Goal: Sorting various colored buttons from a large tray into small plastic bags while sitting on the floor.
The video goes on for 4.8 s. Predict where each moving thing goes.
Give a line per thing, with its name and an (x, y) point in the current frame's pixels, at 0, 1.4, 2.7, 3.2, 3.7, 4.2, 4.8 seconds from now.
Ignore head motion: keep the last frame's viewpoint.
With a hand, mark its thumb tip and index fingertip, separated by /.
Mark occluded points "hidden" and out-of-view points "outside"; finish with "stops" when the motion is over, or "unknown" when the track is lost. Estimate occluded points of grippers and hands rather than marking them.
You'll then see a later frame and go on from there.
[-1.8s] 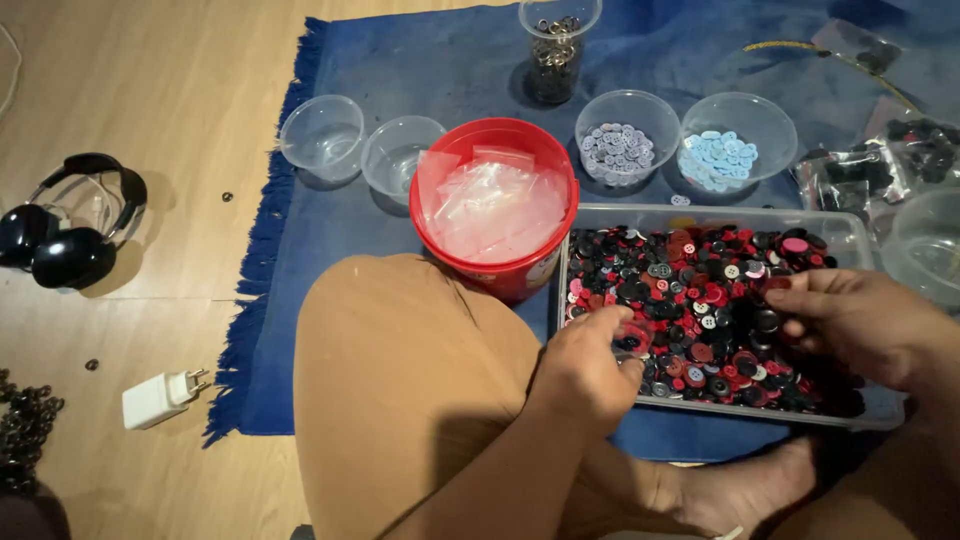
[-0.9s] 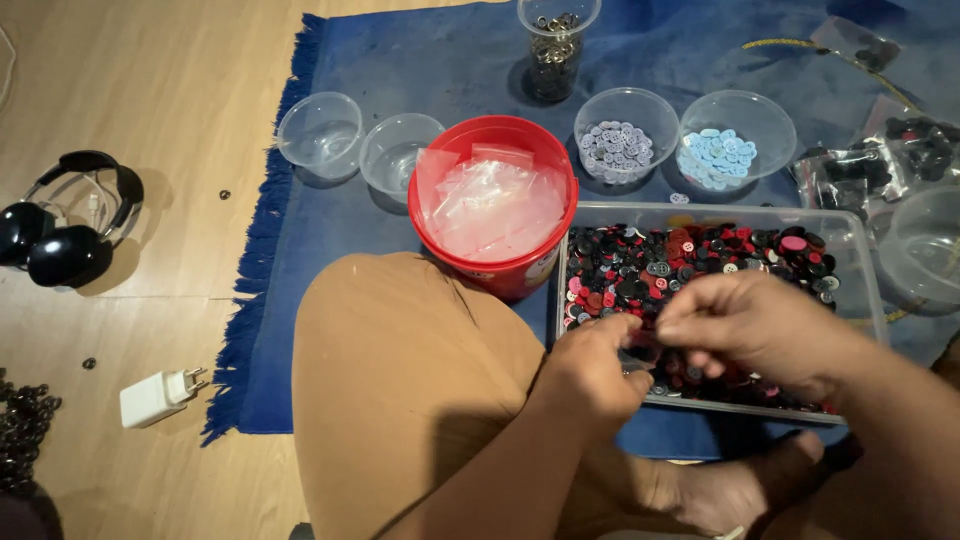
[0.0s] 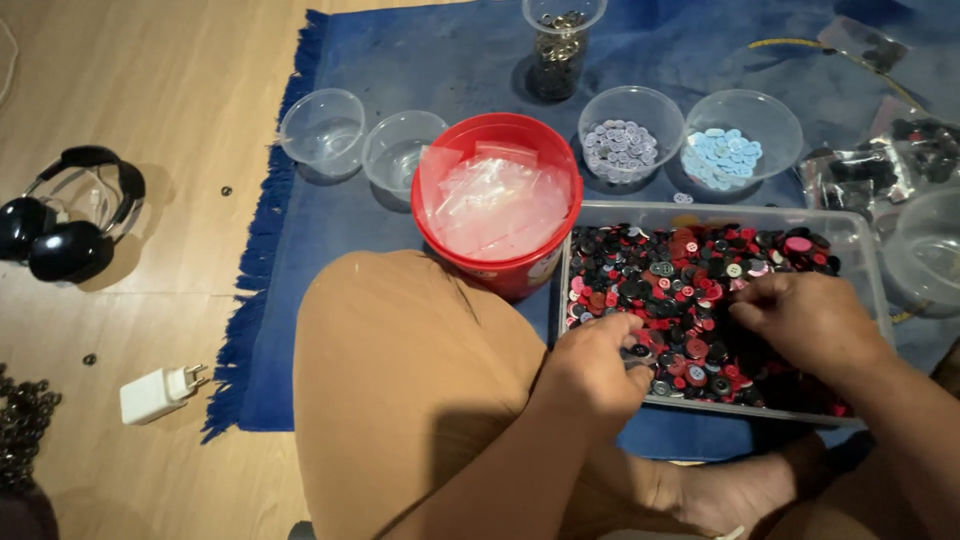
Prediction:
small clear zip bag of buttons: (638, 354) (634, 355) (653, 357) (637, 354) (646, 320) (662, 335) (669, 337)
left hand: (639, 374)/(636, 327) (638, 373)/(633, 359) (651, 386)/(651, 337) (645, 367)/(643, 311) (640, 353)/(631, 274) (660, 347)/(655, 332) (656, 343)/(648, 325)
right hand: (745, 314)/(749, 307) (641, 366)/(637, 369) (729, 333)/(713, 321) (661, 376)/(642, 369) (681, 363)/(677, 352) (704, 334)/(694, 331) (704, 338)/(697, 346)

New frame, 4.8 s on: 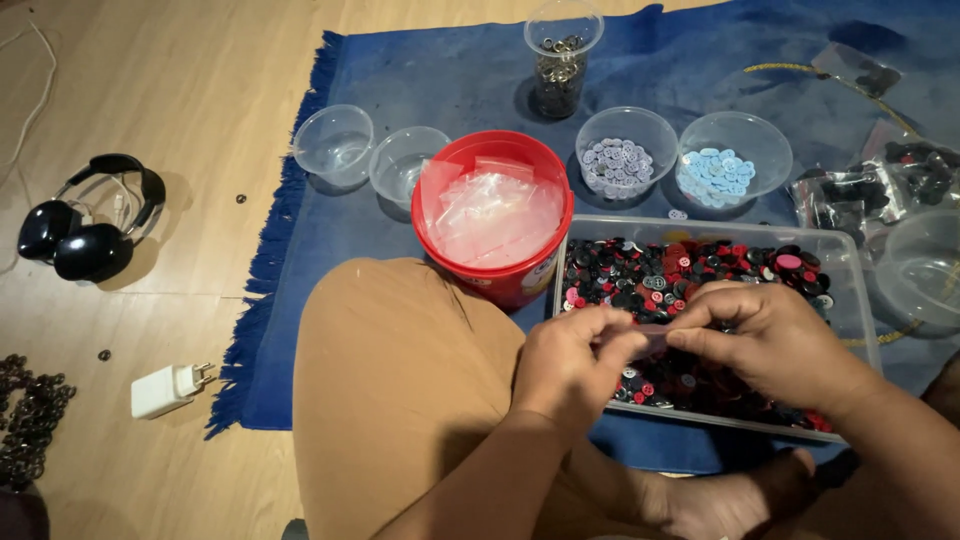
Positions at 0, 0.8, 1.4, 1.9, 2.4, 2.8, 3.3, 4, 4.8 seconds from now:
small clear zip bag of buttons: (648, 341) (636, 360) (914, 183) stops
small clear zip bag of buttons: hidden hidden hidden hidden (686, 281) (676, 308) (636, 329) (649, 347) (661, 332)
left hand: (633, 344)/(626, 328) (624, 357)/(627, 361) (484, 222)/(490, 194) (515, 199)/(505, 213) (650, 293)/(662, 317) (653, 351)/(660, 357) (655, 340)/(636, 375) (636, 360)/(628, 375) (668, 374)/(661, 334)
right hand: (681, 341)/(675, 349) (655, 368)/(641, 370) (850, 232)/(849, 215) (747, 327)/(741, 316) (703, 305)/(678, 273) (700, 319)/(691, 327) (655, 375)/(641, 364) (677, 347)/(683, 358) (685, 348)/(683, 343)

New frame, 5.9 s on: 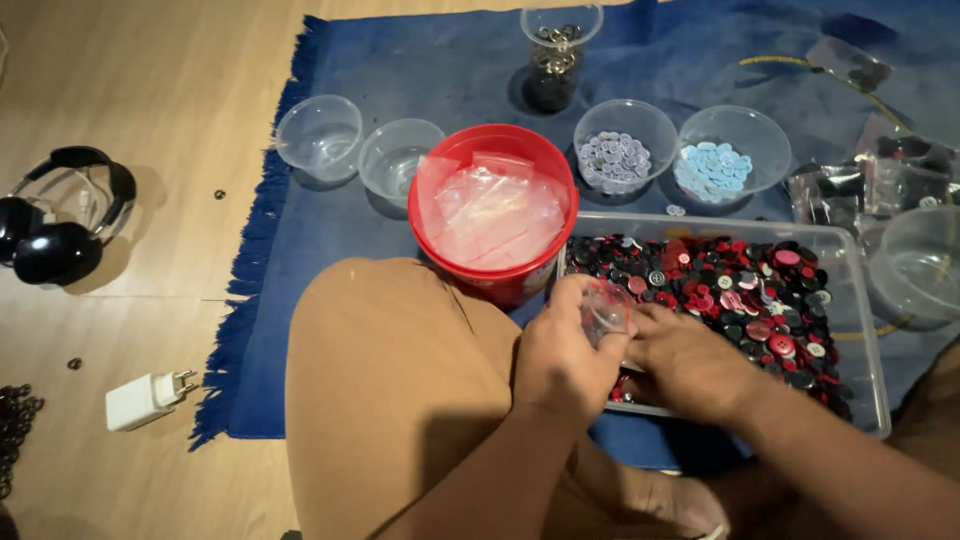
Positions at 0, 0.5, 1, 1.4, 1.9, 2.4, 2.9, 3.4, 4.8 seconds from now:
small clear zip bag of buttons: (606, 310) (613, 317) (629, 337) (634, 339) (622, 338) (623, 320) (626, 330) (629, 337) (634, 343)
black button: hidden hidden hidden (676, 328) (621, 336) hidden hidden hidden hidden
left hand: (627, 330)/(596, 291) (622, 343)/(602, 294) (635, 354)/(626, 321) (636, 355)/(626, 317) (633, 362)/(627, 317) (625, 351)/(622, 298) (628, 355)/(625, 310) (632, 362)/(628, 314) (637, 372)/(631, 331)
right hand: (628, 388)/(613, 363) (731, 318)/(723, 305) (668, 337)/(660, 323) (695, 330)/(682, 317) (638, 372)/(652, 374) (779, 294)/(787, 277) (774, 307)/(751, 284) (743, 321)/(723, 321) (714, 333)/(702, 330)

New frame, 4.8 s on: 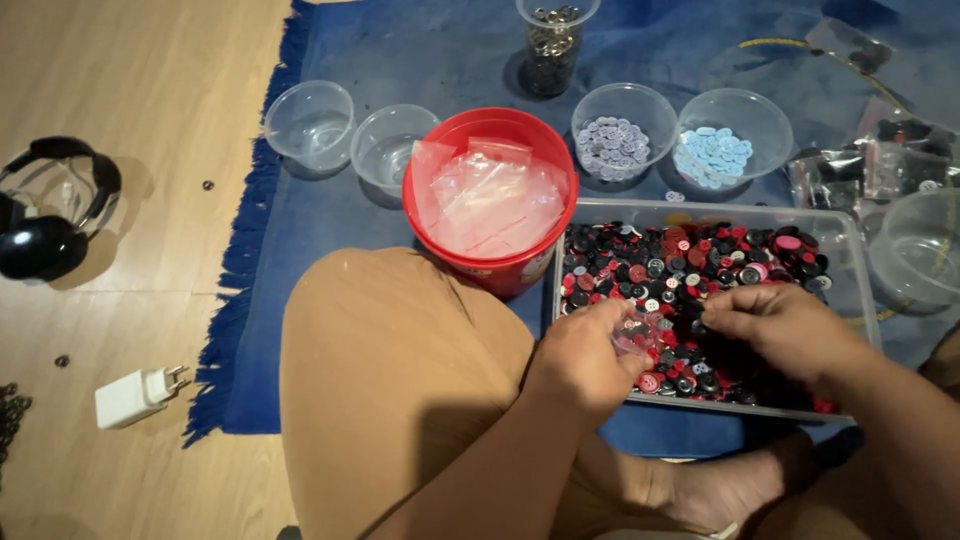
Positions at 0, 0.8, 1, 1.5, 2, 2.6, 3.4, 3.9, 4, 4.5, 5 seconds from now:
right hand: (714, 322)/(702, 319) (732, 308)/(715, 306) (691, 319)/(675, 314) (775, 305)/(780, 300) (788, 296)/(778, 286) (739, 303)/(741, 298) (771, 275)/(761, 294) (751, 295)/(739, 297) (730, 292)/(720, 289) (673, 317)/(656, 311) (705, 334)/(710, 328)

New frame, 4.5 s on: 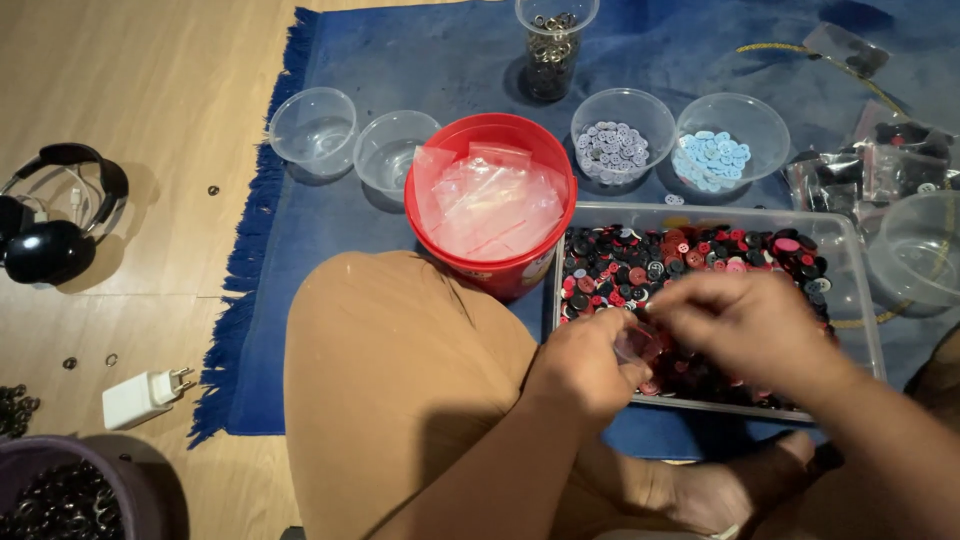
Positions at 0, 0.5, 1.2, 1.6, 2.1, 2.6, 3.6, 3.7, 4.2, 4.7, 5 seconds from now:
right hand: (675, 317)/(658, 312) (707, 335)/(712, 329) (709, 327)/(692, 314) (731, 305)/(721, 302) (721, 357)/(711, 340) (759, 302)/(754, 313) (727, 326)/(730, 319) (739, 313)/(741, 316) (638, 353)/(635, 352) (741, 311)/(738, 303) (715, 331)/(705, 319)

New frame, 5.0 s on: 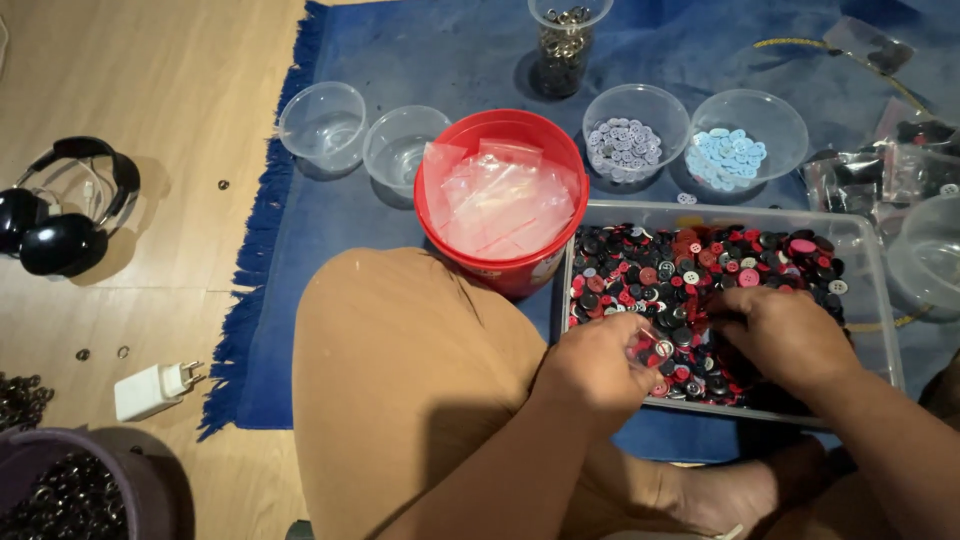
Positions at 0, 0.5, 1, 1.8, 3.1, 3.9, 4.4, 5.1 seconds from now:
right hand: (723, 330)/(713, 317) (739, 323)/(735, 325) (724, 350)/(720, 347) (684, 327)/(659, 323) (683, 331)/(655, 331) (770, 316)/(760, 310) (713, 354)/(711, 347) (666, 367)/(657, 363)

